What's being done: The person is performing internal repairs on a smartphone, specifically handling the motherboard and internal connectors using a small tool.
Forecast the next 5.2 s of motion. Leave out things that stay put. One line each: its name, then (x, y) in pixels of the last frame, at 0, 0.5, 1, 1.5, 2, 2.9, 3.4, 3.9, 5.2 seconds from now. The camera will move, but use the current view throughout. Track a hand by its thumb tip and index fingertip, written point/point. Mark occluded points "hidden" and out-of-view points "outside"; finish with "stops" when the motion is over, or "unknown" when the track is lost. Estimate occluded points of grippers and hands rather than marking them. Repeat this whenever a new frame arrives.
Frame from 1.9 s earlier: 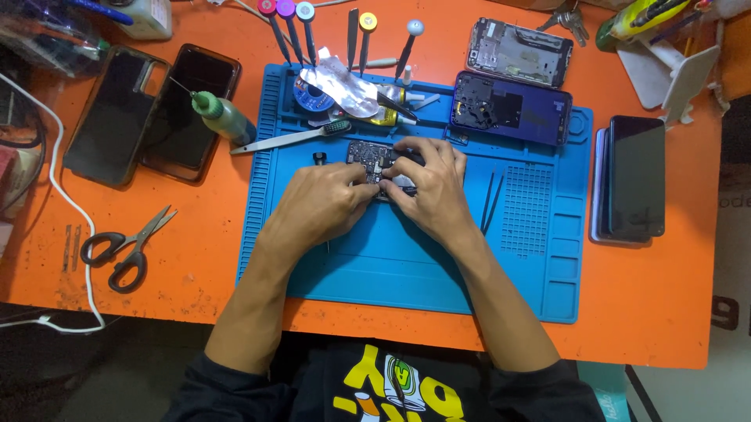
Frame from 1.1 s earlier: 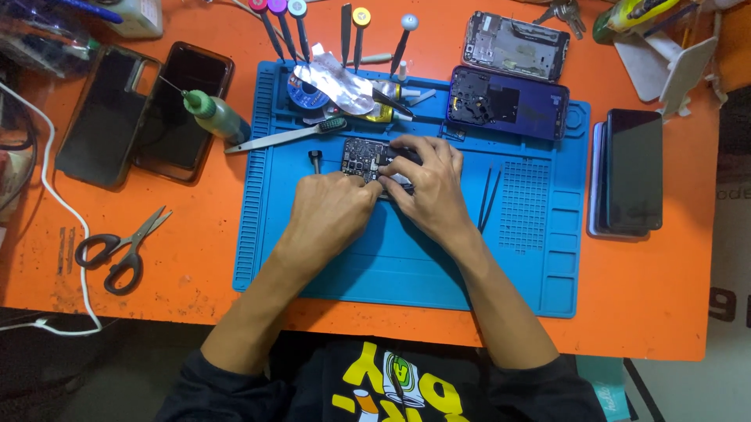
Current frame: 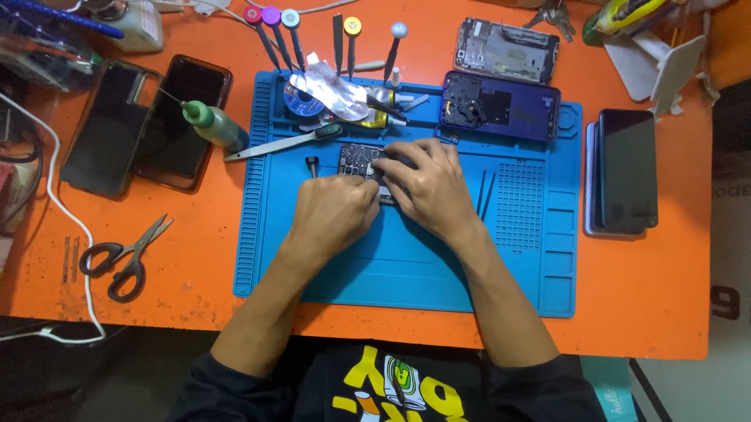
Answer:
opened smartphone with exposed motherboard: (385, 176) (385, 177) (383, 175) (387, 174) (388, 174) (387, 175) (388, 175) (390, 176) (410, 181)
left hand: (372, 192)/(368, 201) (368, 179)/(373, 173) (364, 179)/(371, 169) (361, 182)/(372, 167) (361, 186)/(367, 187) (365, 187)/(367, 192) (360, 194)/(371, 187) (341, 174)/(344, 166) (374, 160)/(349, 152)
right hand: (387, 176)/(379, 166) (391, 172)/(379, 162) (390, 173)/(376, 157) (392, 181)/(383, 149) (391, 182)/(383, 154) (390, 183)/(383, 153) (390, 182)/(384, 150) (389, 183)/(384, 152) (408, 211)/(405, 155)

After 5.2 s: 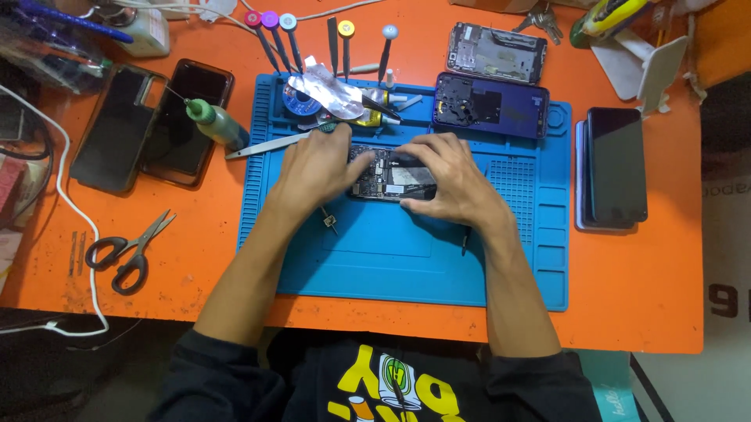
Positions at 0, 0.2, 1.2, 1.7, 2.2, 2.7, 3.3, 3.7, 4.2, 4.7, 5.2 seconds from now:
opened smartphone with exposed motherboard: (404, 176) (407, 175) (396, 174) (400, 172) (400, 173) (380, 174) (377, 179) (370, 178) stops
precision screwdriver with black cap: (324, 211) (324, 211) (324, 211) (316, 196) (311, 147) (345, 139) (379, 121) (411, 131) (417, 138) (432, 145) (424, 152)
left hand: (369, 156)/(345, 149) (365, 148)/(344, 150) (356, 154)/(349, 145) (318, 170)/(302, 142) (320, 145)/(326, 119) (333, 112)/(325, 82) (370, 135)/(334, 75) (399, 152)/(392, 100) (405, 162)/(407, 116) (410, 170)/(428, 131) (420, 158)/(419, 143)
right hand: (403, 206)/(399, 151) (400, 205)/(399, 150) (387, 201)/(383, 158) (386, 200)/(388, 148) (392, 202)/(389, 147) (378, 200)/(378, 148) (431, 163)/(427, 154) (428, 163)/(423, 154) stops

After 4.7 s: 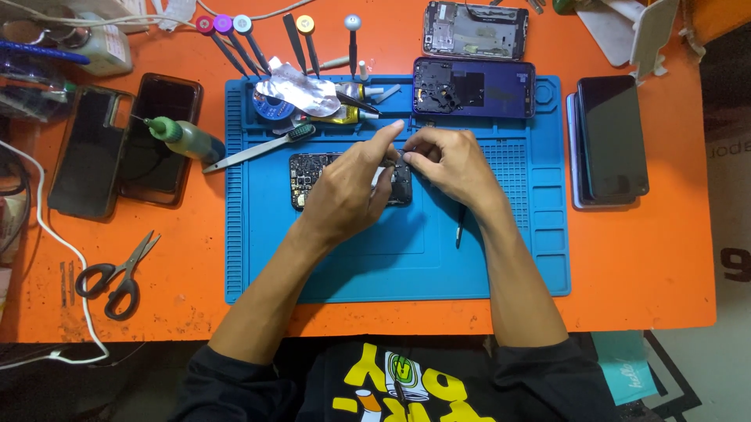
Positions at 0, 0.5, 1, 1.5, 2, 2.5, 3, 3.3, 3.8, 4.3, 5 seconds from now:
left hand: (389, 167)/(400, 126) (397, 154)/(394, 139) (395, 162)/(390, 143) (386, 170)/(396, 145) (390, 169)/(400, 147) (393, 169)/(401, 140) (387, 174)/(406, 146) (387, 170)/(404, 136) (389, 168)/(397, 144) stops

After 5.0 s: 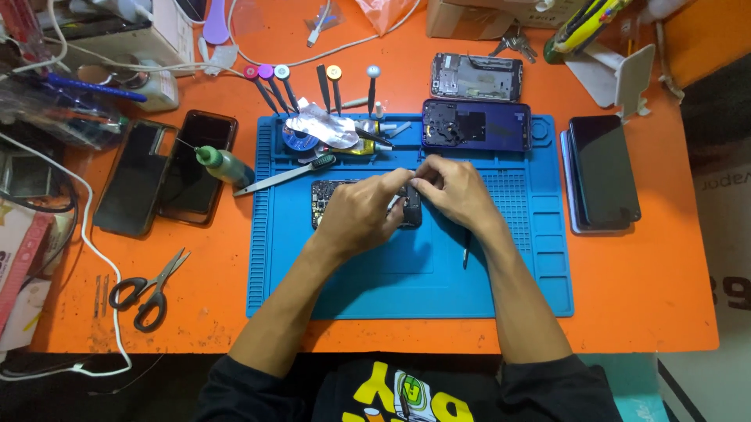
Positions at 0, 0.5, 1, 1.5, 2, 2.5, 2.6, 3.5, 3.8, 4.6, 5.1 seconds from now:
left hand: (400, 198)/(409, 176) (406, 195)/(404, 174) (398, 188)/(393, 164) (397, 187)/(385, 155) (403, 194)/(391, 168) (398, 193)/(394, 159) (398, 195)/(399, 160) (398, 194)/(407, 159) (404, 192)/(404, 157) (406, 192)/(409, 164) (403, 185)/(390, 156)

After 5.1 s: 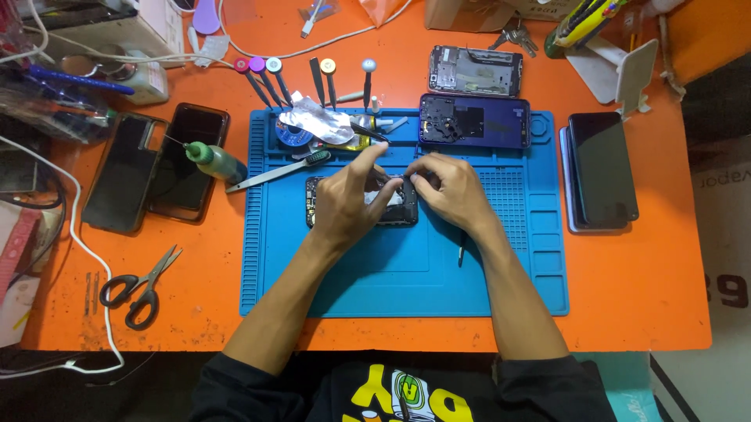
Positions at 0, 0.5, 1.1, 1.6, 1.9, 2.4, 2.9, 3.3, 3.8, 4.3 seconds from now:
precision screwdriver with black cap: (384, 170) (376, 168) (372, 166) (374, 167) (373, 167) (374, 167) (374, 168) (373, 163) (405, 154) (403, 157)
left hand: (397, 178)/(384, 149) (394, 175)/(373, 145) (389, 171)/(371, 141) (389, 173)/(376, 142) (389, 172)/(374, 142) (390, 173)/(376, 143) (391, 174)/(377, 144) (389, 169)/(372, 137) (415, 153)/(413, 120) (414, 163)/(409, 132)
right hand: (413, 177)/(405, 173) (404, 190)/(397, 188) (468, 137)/(462, 134) (474, 139)/(469, 121) (461, 144)/(459, 125) (456, 150)/(448, 135) (478, 140)/(475, 120) (423, 195)/(417, 177) (411, 207)/(415, 175) (411, 205)/(414, 176)

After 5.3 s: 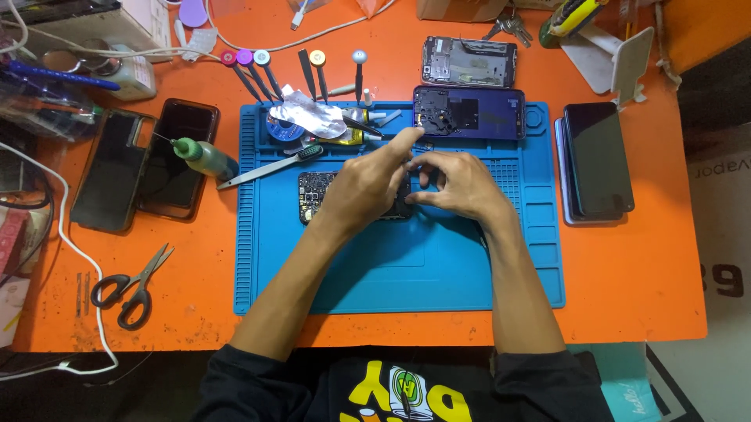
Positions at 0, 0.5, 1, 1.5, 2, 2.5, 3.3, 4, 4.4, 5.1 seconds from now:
left hand: (405, 164)/(417, 135) (403, 169)/(412, 148) (406, 169)/(410, 149) (408, 170)/(420, 150) (412, 168)/(416, 143) (406, 169)/(415, 143) (402, 164)/(409, 138) (401, 167)/(411, 140) (402, 159)/(397, 138) (402, 156)/(393, 135)
right hand: (404, 199)/(408, 170) (406, 199)/(408, 170) (406, 194)/(408, 169) (402, 180)/(415, 175) (404, 180)/(406, 167) (403, 182)/(403, 163) (414, 176)/(403, 160) stops

